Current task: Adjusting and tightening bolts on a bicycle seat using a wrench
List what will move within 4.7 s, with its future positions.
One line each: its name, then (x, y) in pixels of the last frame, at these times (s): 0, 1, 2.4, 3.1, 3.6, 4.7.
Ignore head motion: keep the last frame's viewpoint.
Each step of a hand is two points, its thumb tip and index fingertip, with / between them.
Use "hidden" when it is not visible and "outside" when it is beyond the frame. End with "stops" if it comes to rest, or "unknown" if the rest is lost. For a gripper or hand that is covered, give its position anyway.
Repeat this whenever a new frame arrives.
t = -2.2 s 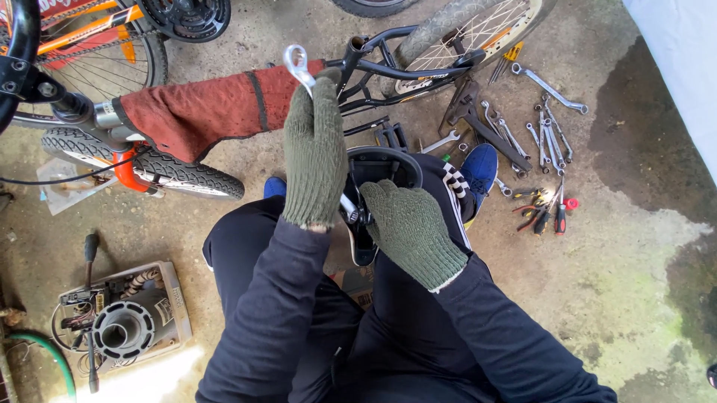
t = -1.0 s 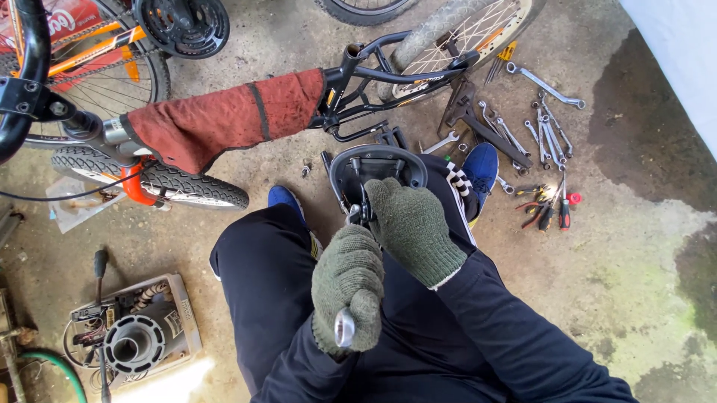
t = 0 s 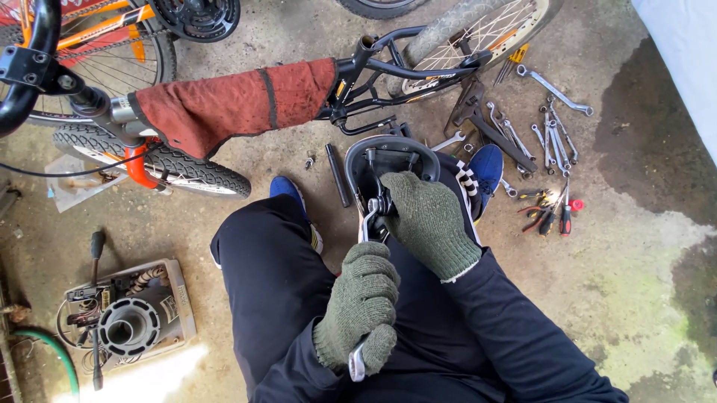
silver offset ring wrench: (362, 285) (341, 137) (245, 233) (334, 198) (334, 198) (339, 204)
left hand: (395, 330)/(389, 320) (341, 82)/(349, 95) (256, 190)/(261, 217) (362, 160)/(349, 144) (359, 159)/(343, 145) (365, 159)/(349, 151)
right hand: (386, 205)/(382, 180) (375, 193)/(378, 170) (371, 206)/(381, 187) (374, 204)/(383, 184) (387, 203)/(375, 177) (382, 215)/(396, 164)

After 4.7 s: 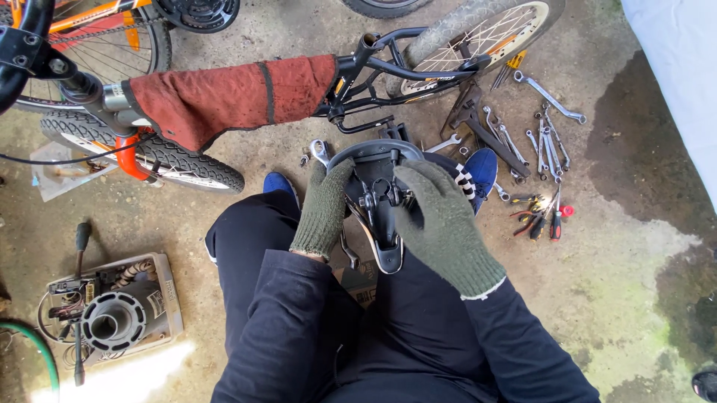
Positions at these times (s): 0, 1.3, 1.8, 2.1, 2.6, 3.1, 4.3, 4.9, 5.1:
silver offset ring wrench: (335, 204) (241, 195) (296, 205) (305, 208) (316, 177) (320, 145) (328, 165) stops
left hand: (364, 160)/(347, 151) (200, 172)/(235, 191) (276, 167)/(306, 185) (305, 174)/(330, 188) (298, 143)/(323, 156) (294, 89)/(326, 97) (359, 143)/(356, 145) stops
right hand: (379, 216)/(394, 166) (352, 212)/(362, 167) (349, 210)/(364, 165) (352, 212)/(364, 166) (352, 212)/(366, 167) (354, 222)/(361, 175) (368, 209)/(373, 167) (369, 221)/(372, 176) (368, 212)/(375, 168)

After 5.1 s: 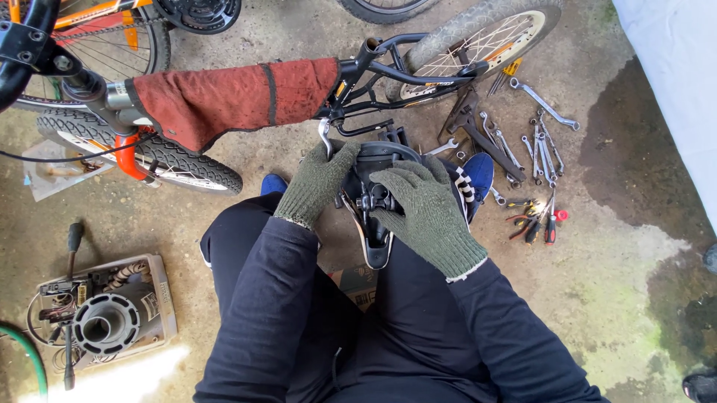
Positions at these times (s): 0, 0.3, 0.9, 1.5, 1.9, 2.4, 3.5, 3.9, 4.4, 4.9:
silver offset ring wrench: (329, 165) (329, 166) (329, 165) (330, 166) (329, 167) (325, 168) (331, 211) (334, 207) (325, 206) (325, 210)
left hand: (358, 147)/(358, 149) (359, 148)/(358, 152) (360, 145)/(358, 150) (358, 148)/(357, 151) (359, 147)/(358, 150) (359, 143)/(355, 148) (358, 196)/(363, 187) (358, 190)/(356, 186) (363, 163)/(344, 167) (359, 170)/(343, 175)
right hand: (369, 214)/(376, 171) (363, 221)/(372, 175) (367, 216)/(372, 173) (379, 214)/(382, 174) (375, 218)/(379, 171) (355, 214)/(361, 167) (354, 210)/(366, 168) (356, 213)/(367, 167) (359, 215)/(371, 167) (370, 210)/(376, 162)

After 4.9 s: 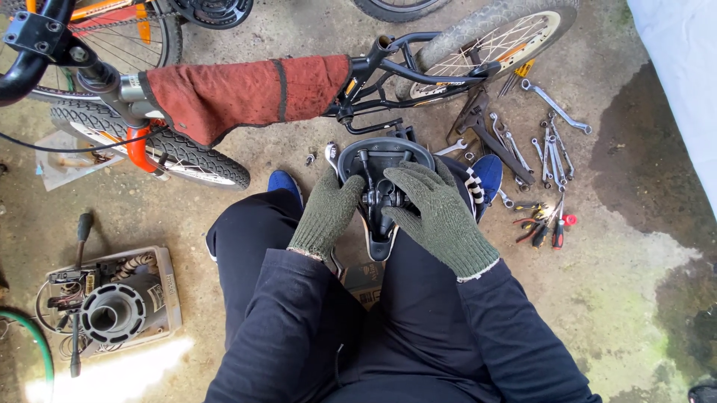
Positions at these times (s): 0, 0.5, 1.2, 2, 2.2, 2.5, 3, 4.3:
silver offset ring wrench: (335, 208) (338, 215) (334, 200) (340, 206) (342, 206) (328, 202) (362, 208) (367, 222)
left hand: (370, 168)/(354, 173) (363, 172)/(354, 180) (374, 191)/(368, 169) (376, 191)/(377, 182) (373, 185)/(372, 179) (361, 157)/(346, 142) (399, 151)/(383, 145) (393, 150)/(385, 146)
right hand: (381, 210)/(388, 161) (365, 218)/(383, 168) (375, 203)/(388, 159) (376, 204)/(389, 162) (376, 204)/(390, 161) (385, 202)/(393, 162) (398, 210)/(406, 164) (389, 211)/(392, 167)

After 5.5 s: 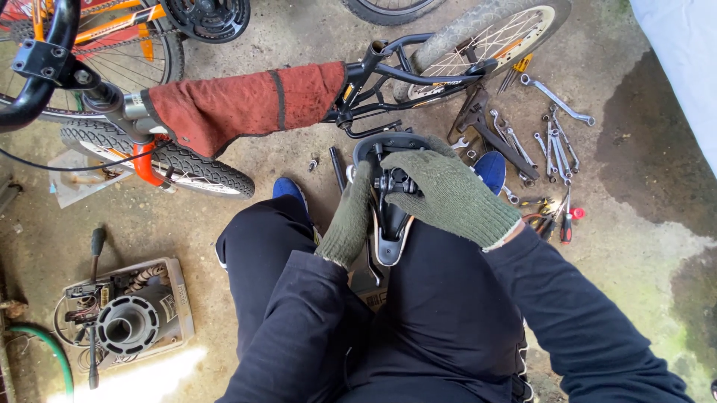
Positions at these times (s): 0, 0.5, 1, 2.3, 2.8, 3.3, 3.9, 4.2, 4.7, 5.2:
black bicycle seat: (393, 188) (400, 180) (399, 179) (396, 179) (395, 177) (395, 177) (410, 170) stops
left hand: (387, 164)/(383, 161) (404, 204)/(390, 202) (399, 202)/(388, 205) (394, 195)/(386, 211) (396, 196)/(384, 201) (394, 197)/(382, 201) (402, 202)/(382, 168) stops
right hand: (381, 196)/(381, 154) (393, 177)/(410, 140) (380, 188)/(404, 139) (387, 175)/(414, 133) (405, 178)/(434, 140) (409, 166)/(438, 132) (393, 195)/(424, 145) (390, 208)/(413, 154) (403, 191)/(424, 152) (402, 182)/(416, 154)

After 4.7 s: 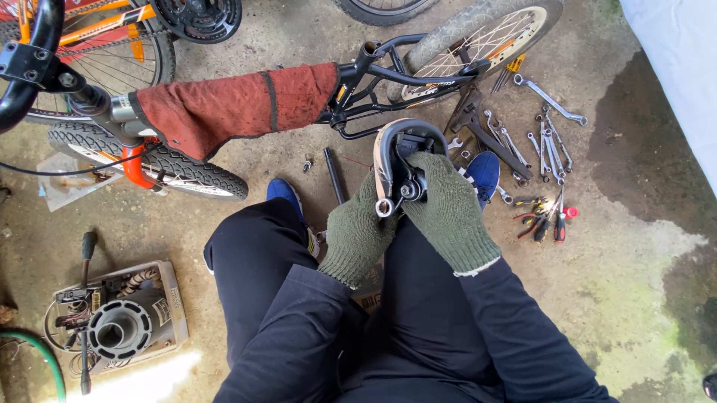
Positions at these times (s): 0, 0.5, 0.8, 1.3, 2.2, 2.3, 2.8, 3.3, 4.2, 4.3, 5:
black bicycle seat: (408, 171) (406, 172) (405, 172) (405, 171) (396, 170) (395, 169) (398, 168) (400, 170) (371, 177) (370, 177) (355, 159)
silver offset ring wrench: (357, 222) (357, 222) (356, 222) (355, 222) (360, 221) (357, 220) (366, 223) (362, 222) (350, 228) (350, 228) (340, 221)
left hand: (400, 200)/(383, 175) (396, 203)/(380, 172) (399, 205)/(379, 171) (396, 204)/(377, 173) (399, 201)/(378, 172) (398, 202)/(377, 174) (397, 205)/(377, 171) (398, 200)/(381, 171) (388, 195)/(375, 184) (384, 197)/(370, 183) (374, 172)/(369, 180)
right hand: (398, 192)/(418, 153) (397, 183)/(410, 155) (392, 186)/(409, 148) (391, 187)/(403, 150) (389, 176)/(413, 131) (395, 187)/(428, 126) (445, 121)/(481, 102) (457, 135)/(490, 112) (364, 172)/(373, 126) (367, 165)/(372, 121) (354, 176)/(403, 118)

